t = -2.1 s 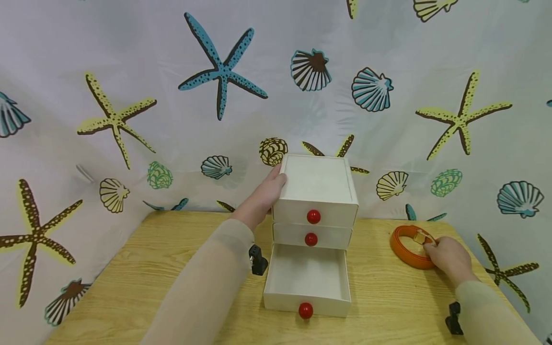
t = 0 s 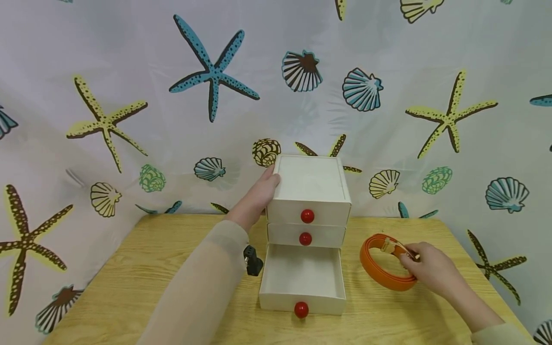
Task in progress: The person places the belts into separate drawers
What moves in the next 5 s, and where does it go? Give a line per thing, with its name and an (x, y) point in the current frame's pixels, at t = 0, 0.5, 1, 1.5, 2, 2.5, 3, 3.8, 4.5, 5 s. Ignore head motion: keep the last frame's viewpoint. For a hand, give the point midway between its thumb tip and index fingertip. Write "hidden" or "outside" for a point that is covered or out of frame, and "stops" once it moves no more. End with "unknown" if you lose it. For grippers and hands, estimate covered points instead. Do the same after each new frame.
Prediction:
coiled orange belt: (389, 262) (379, 267) (365, 272) (348, 277) (329, 280) (315, 278) (307, 278) (304, 273) stops
right hand: (372, 247) (361, 249) (349, 250) (334, 254) (318, 254) (305, 254) (298, 255) (298, 252) stops

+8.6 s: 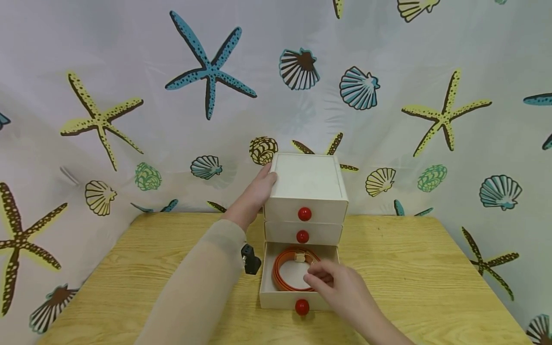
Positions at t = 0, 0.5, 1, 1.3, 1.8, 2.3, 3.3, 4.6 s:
right hand: (287, 267) (287, 271) (284, 277) (285, 283) (287, 293) (284, 299) (283, 305) (282, 304)

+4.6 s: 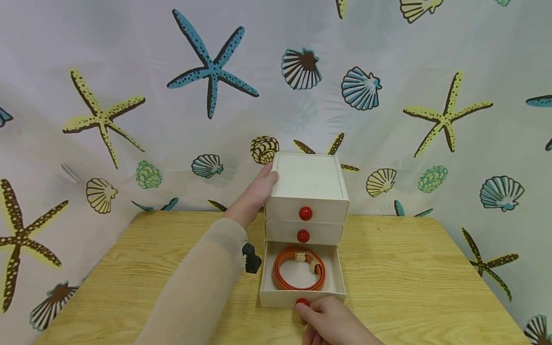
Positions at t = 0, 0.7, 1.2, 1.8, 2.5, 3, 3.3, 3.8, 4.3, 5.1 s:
white drawer with red knob: (303, 283) (302, 280) (301, 274) (301, 268) (301, 263) (302, 259) (302, 258) (302, 254) stops
right hand: (282, 303) (281, 298) (281, 291) (280, 282) (281, 273) (281, 268) (282, 265) (283, 262) (282, 258) (281, 256)

